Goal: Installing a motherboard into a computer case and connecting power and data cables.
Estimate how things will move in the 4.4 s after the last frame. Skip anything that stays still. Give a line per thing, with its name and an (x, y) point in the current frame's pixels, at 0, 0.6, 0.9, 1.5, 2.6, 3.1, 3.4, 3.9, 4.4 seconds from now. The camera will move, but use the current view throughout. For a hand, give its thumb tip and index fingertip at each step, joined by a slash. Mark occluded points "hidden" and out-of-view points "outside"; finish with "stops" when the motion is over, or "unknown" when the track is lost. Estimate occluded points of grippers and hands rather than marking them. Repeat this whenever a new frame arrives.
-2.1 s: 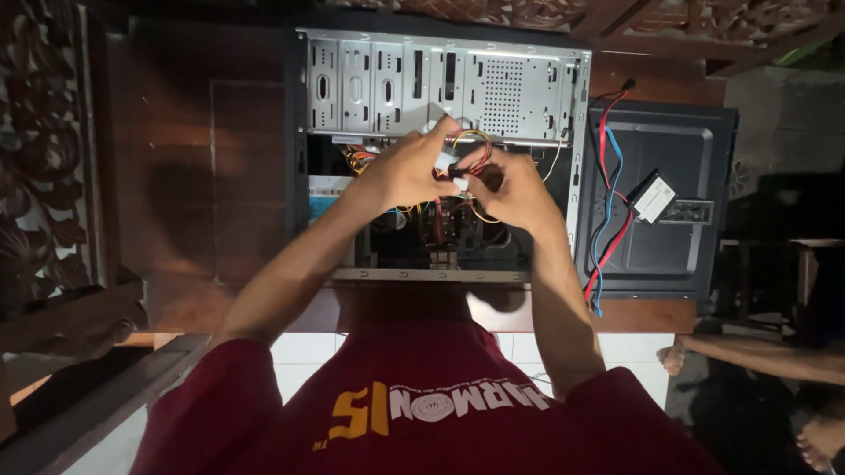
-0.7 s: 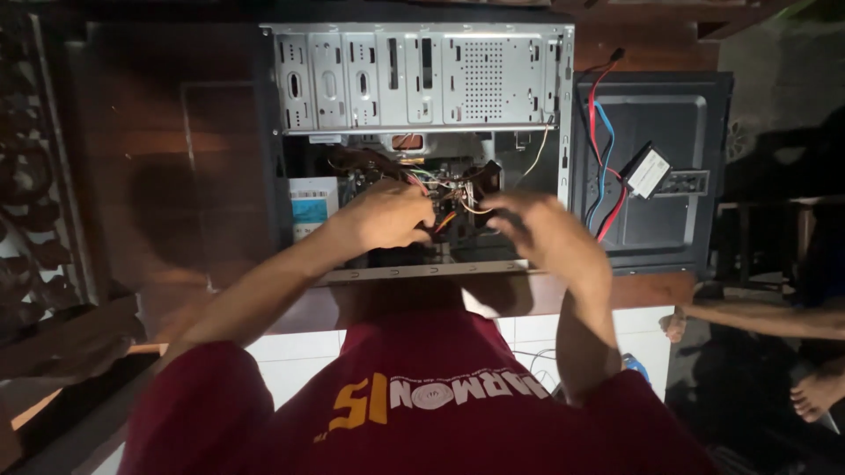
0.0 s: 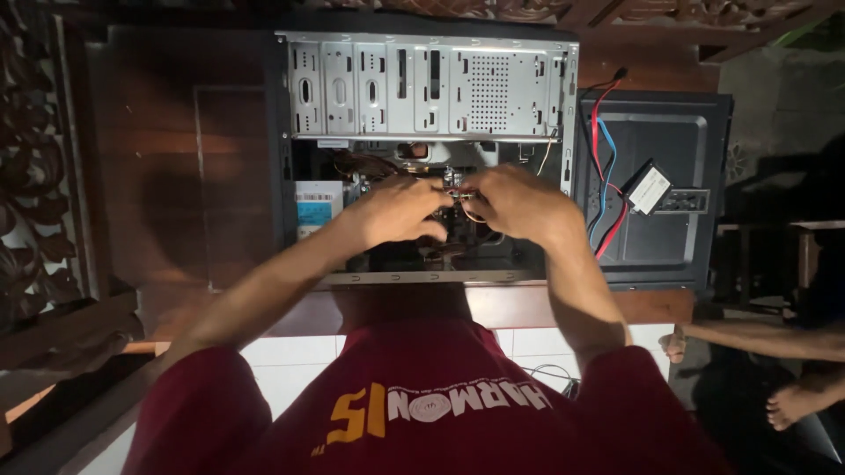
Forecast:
multicolored power cable bundle: (442, 201) (415, 198) (411, 195) (411, 193) (429, 209) (434, 213) (435, 216) (404, 223) (404, 223)
thin red and white front-panel wires: (544, 158) (544, 158) (544, 158) (544, 158) (552, 198) (556, 203) (562, 214) (454, 244) (467, 169)
left hand: (445, 239)/(444, 208) (430, 178)/(417, 152) (428, 165)/(414, 143) (426, 156)/(411, 140) (437, 180)/(424, 174) (444, 189)/(429, 172) (441, 196)/(428, 184) (448, 179)/(435, 183) (432, 150)/(436, 155)
right hand: (471, 206)/(469, 203) (444, 180)/(449, 174) (461, 172)/(470, 172) (452, 178)/(461, 172) (444, 173)/(451, 156) (443, 178)/(450, 157) (444, 190)/(449, 169) (473, 179)/(472, 158) (519, 133)/(513, 127)

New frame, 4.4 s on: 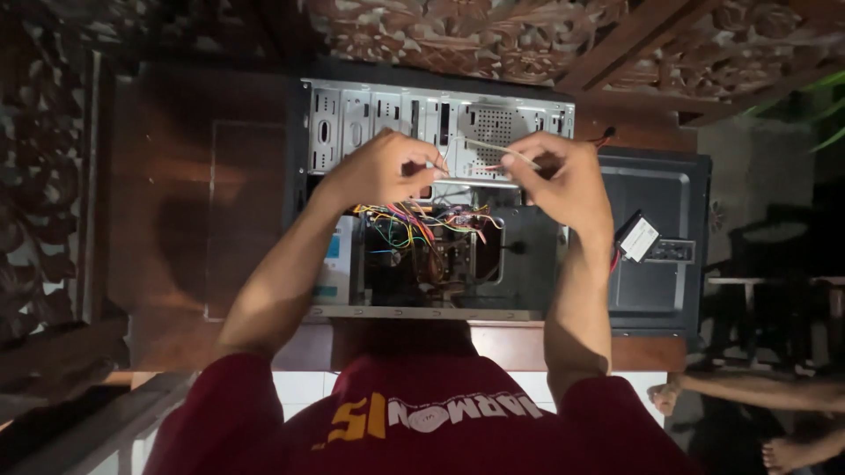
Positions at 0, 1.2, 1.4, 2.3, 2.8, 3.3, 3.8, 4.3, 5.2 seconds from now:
thin red and white front-panel wires: (478, 156) (458, 83) (450, 84) (533, 155) (505, 175) (524, 178) (549, 189) (478, 187) (475, 194)
left hand: (436, 178)/(439, 184) (436, 132)/(451, 132) (415, 110)/(442, 111) (461, 190)/(483, 189) (471, 182)/(490, 183) (452, 166)/(466, 157) (460, 211)/(459, 204) (464, 165)/(468, 143) (460, 146)/(463, 139)
right hand: (511, 169)/(506, 163) (519, 108)/(521, 97) (497, 114)/(497, 104) (606, 168)/(617, 161) (508, 191)/(528, 149) (583, 193)/(593, 180) (605, 158)/(618, 142) (466, 147)/(481, 125) (468, 147)/(467, 142)

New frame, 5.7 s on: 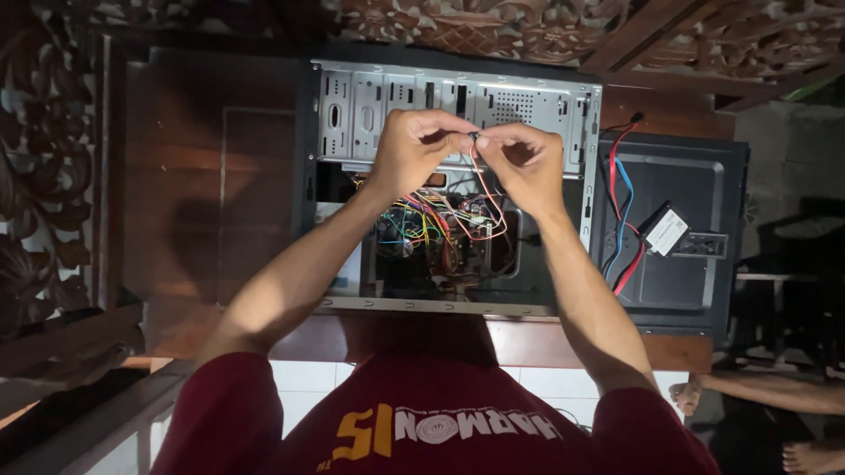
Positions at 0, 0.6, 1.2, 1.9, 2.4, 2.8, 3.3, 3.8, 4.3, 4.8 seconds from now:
thin red and white front-panel wires: (486, 189) (487, 189) (486, 191) (486, 195) (483, 196) (480, 195) (482, 195) (483, 194) (507, 158) (515, 169)
right hand: (474, 141)/(475, 136) (477, 146)/(479, 138) (481, 150)/(477, 147) (480, 153)/(479, 151) (482, 144)/(483, 146) (484, 145)/(488, 141) (487, 144)/(499, 140) (485, 145)/(495, 134) (485, 148)/(485, 143) (493, 145)/(492, 146)

